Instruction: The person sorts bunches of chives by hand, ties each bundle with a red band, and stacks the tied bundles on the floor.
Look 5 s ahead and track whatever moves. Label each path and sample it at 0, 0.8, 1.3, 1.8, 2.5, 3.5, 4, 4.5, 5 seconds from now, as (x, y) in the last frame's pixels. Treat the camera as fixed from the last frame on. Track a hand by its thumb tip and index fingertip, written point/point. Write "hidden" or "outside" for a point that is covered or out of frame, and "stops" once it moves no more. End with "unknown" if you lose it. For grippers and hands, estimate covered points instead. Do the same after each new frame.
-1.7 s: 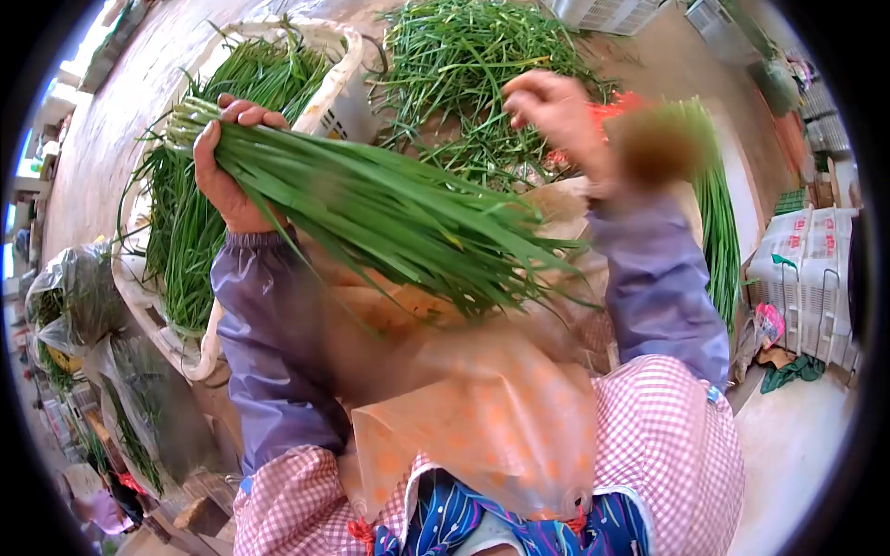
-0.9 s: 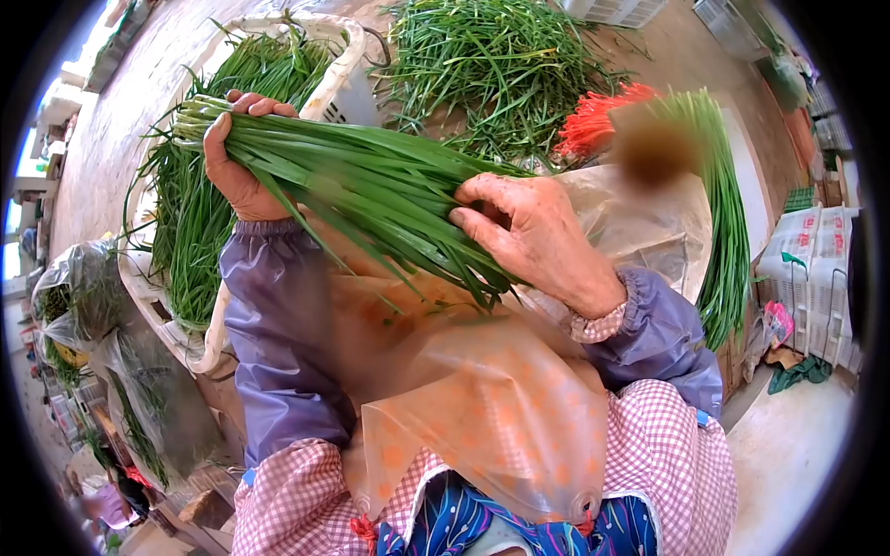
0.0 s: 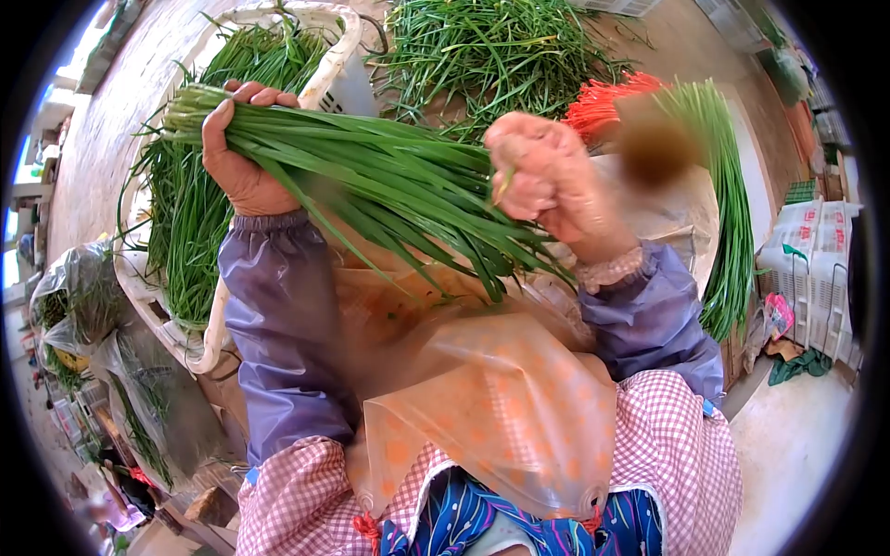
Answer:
bunch of chives: (355, 174) (368, 167) (387, 166) (382, 166) (401, 115) (424, 144) (438, 152) (426, 149) (423, 108)
left hand: (226, 106)/(235, 81) (233, 104)/(236, 97) (235, 105)/(249, 98) (241, 95)/(250, 90) (332, 65)/(373, 37) (270, 86)/(277, 88) (250, 95)/(262, 94) (249, 93)/(260, 92) (246, 113)/(262, 112)
right hand: (505, 140)/(498, 149) (493, 232)/(506, 213) (702, 111)/(678, 103) (570, 55)/(567, 42) (437, 162)/(400, 141) (694, 82)/(681, 78) (686, 132)/(678, 127) (584, 149)/(580, 133) (816, 190)/(814, 154)

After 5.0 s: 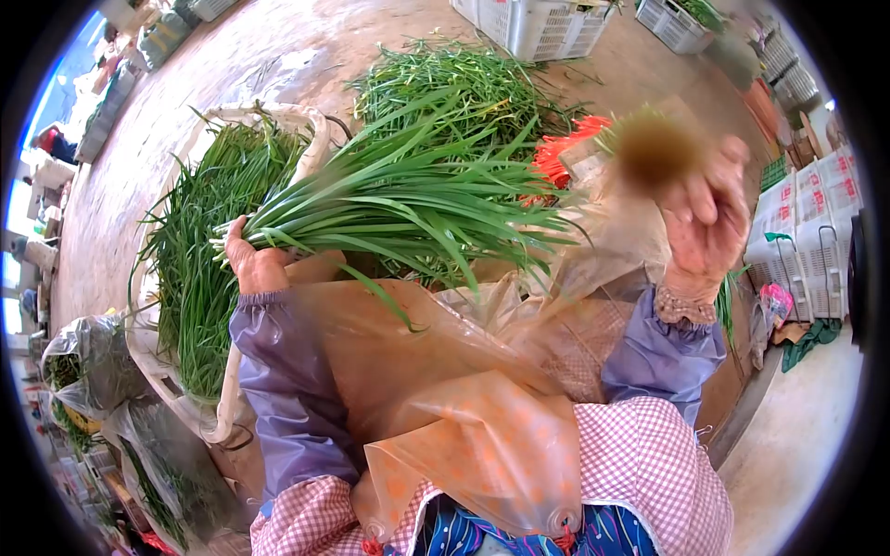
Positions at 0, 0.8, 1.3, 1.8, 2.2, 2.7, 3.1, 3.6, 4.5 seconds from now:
bunch of chives: (389, 197) (353, 216) (337, 236) (368, 230) (417, 225) (329, 271) (317, 284) (336, 251) (255, 290)
left hand: (240, 214)/(253, 212) (204, 216)/(213, 208) (218, 211)/(220, 187) (352, 201)/(350, 181) (385, 191)/(335, 138) (235, 217)/(240, 220) (217, 230)/(227, 235) (209, 238)/(226, 237) (200, 313)/(224, 280)
right hand: (737, 178)/(727, 144) (627, 186)/(613, 185) (499, 212)/(504, 145) (379, 286)/(394, 193) (428, 276)/(416, 247) (385, 319)/(353, 275) (345, 333)/(325, 294) (321, 355)/(306, 322) (289, 356)/(287, 331)

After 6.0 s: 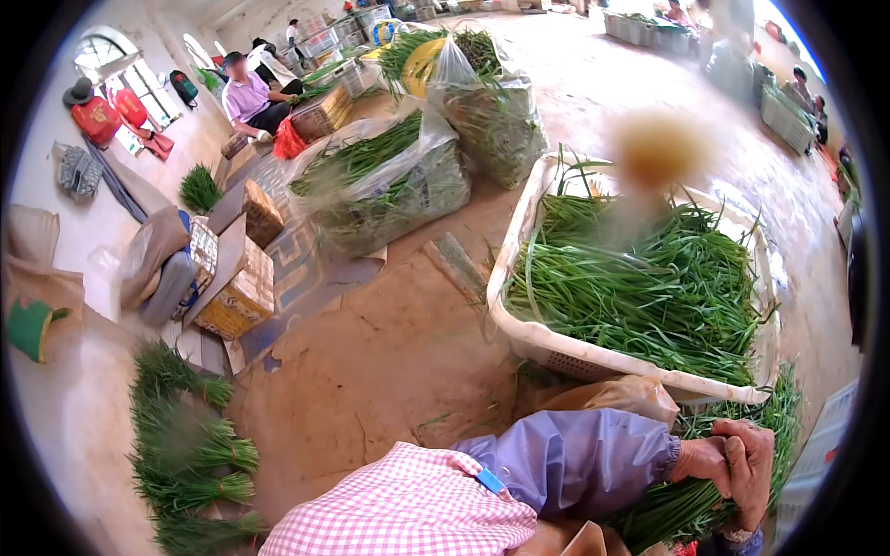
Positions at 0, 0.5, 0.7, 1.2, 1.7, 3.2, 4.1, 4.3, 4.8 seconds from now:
bunch of chives: (674, 503) (641, 524) (655, 511) (681, 481) (666, 493) (686, 494) hidden hidden hidden
left hand: (718, 495)/(737, 481) (736, 456)/(744, 433) (725, 453)/(736, 428) (733, 426)/(743, 398) (737, 439)/(747, 418) (741, 457)/(745, 436) outside unknown
right hand: (732, 436)/(725, 438) (566, 438)/(534, 422) (347, 483)/(300, 477) (703, 453)/(696, 436) (761, 500)/(764, 485) (674, 487)/(714, 471) unknown

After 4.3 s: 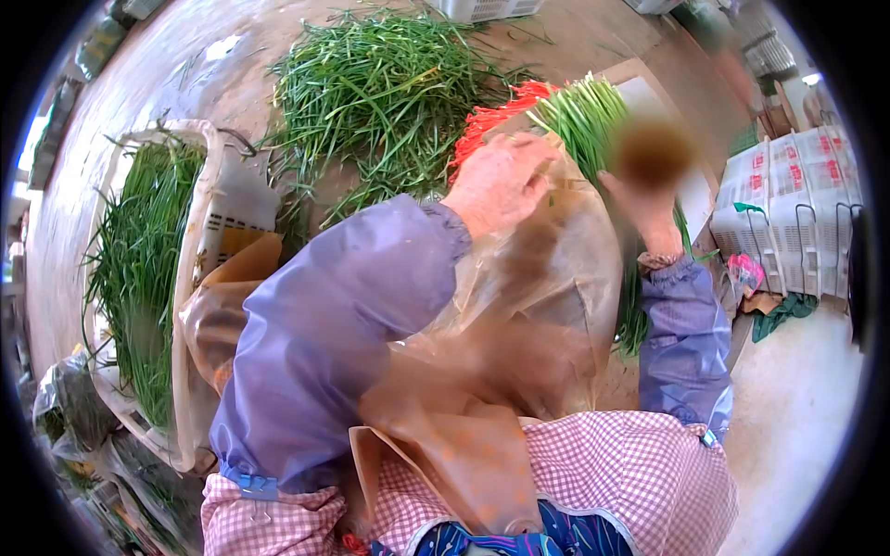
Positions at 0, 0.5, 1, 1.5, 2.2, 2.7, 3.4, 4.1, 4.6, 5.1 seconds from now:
large bunch of trimmed chives: (612, 153) (612, 153) (612, 153) (633, 170) (653, 166) (622, 173) (609, 180) (595, 180) (633, 173) (633, 173)
small bunch of chives: hidden hidden hidden hidden hidden hidden hidden hidden (703, 197) (761, 229)
red band: hidden (567, 183) (563, 167) (586, 170) (630, 176) (599, 196) stops
left hand: (537, 172)/(549, 153) (538, 222)/(525, 234) (557, 154)/(559, 153) (547, 169)/(557, 172) (600, 166)/(604, 160) (596, 176)/(596, 172) (564, 218)/(573, 206) (564, 214)/(573, 202) (564, 207)/(571, 203) (563, 202)/(577, 196)
right hand: (612, 176)/(644, 128) (594, 160)/(639, 118) (574, 169)/(626, 114) (598, 167)/(639, 116) (615, 177)/(634, 125) (627, 143)/(622, 159) (572, 135)/(586, 110) (561, 128)/(566, 101) (739, 120)/(721, 112) (803, 123)/(787, 112)

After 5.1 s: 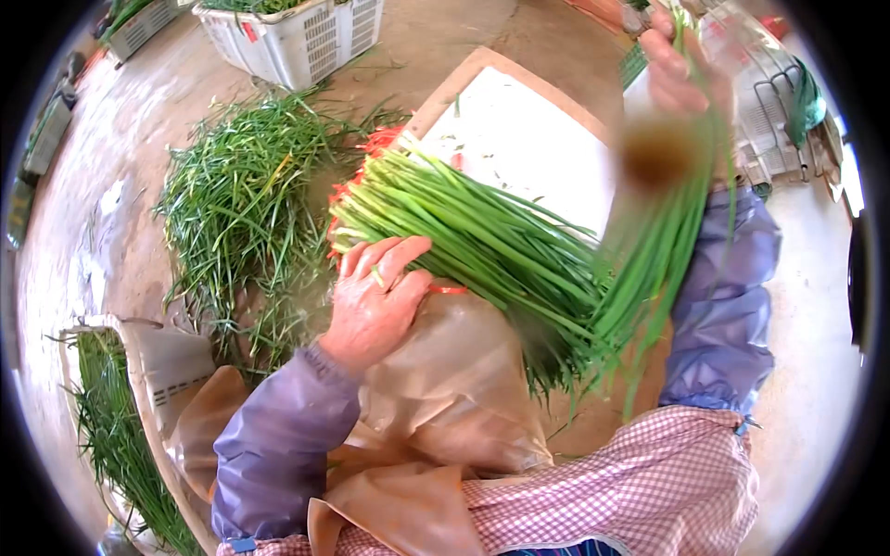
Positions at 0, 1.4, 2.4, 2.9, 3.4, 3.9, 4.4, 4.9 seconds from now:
small bunch of chives: (667, 208) (533, 240) (492, 302) (438, 341) (360, 375) (372, 373) (387, 351) (356, 367)
left hand: (414, 288)/(422, 279) (487, 226)/(507, 210) (534, 336)/(531, 321) (463, 371)/(465, 323) (320, 328)/(342, 335) (326, 343)/(354, 337) (394, 373)/(407, 382) (365, 370)/(378, 370)
right hand: (686, 34)/(657, 32) (505, 131)/(466, 124) (496, 283)/(456, 258) unknown

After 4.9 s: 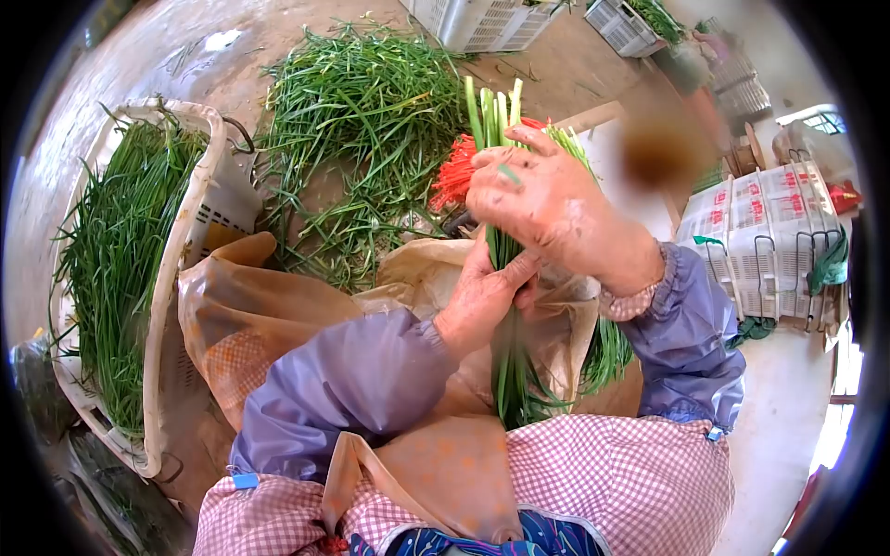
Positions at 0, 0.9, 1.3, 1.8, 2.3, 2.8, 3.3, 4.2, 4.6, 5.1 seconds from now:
small bunch of chives: (508, 250) (668, 271) (641, 217) (642, 209) stops
red band: (576, 219) (576, 219) (576, 219) (572, 234) (596, 236) stops
single chive leaf: hidden hidden hidden hidden hidden (600, 274) (637, 215) hidden hidden hidden
single chive stalk: hidden hidden hidden hidden hidden hidden hidden hidden (575, 193) (401, 156)
left hand: (537, 245)/(533, 256) (598, 358)/(614, 302) (534, 211)/(543, 200) (542, 227)/(547, 220) (565, 216)/(566, 216) (545, 225)/(557, 225) (557, 233)/(565, 230) (567, 242)/(570, 230) (567, 240)/(578, 228) (563, 241)/(566, 230)
right hand: (500, 240)/(481, 215) (680, 210)/(668, 207) (629, 215)/(649, 198) (648, 218)/(642, 226) (602, 299)/(604, 294) (605, 286)/(611, 282) (654, 223)/(646, 227) (598, 153)/(597, 137) (586, 211)/(592, 205) (624, 129)/(609, 135)

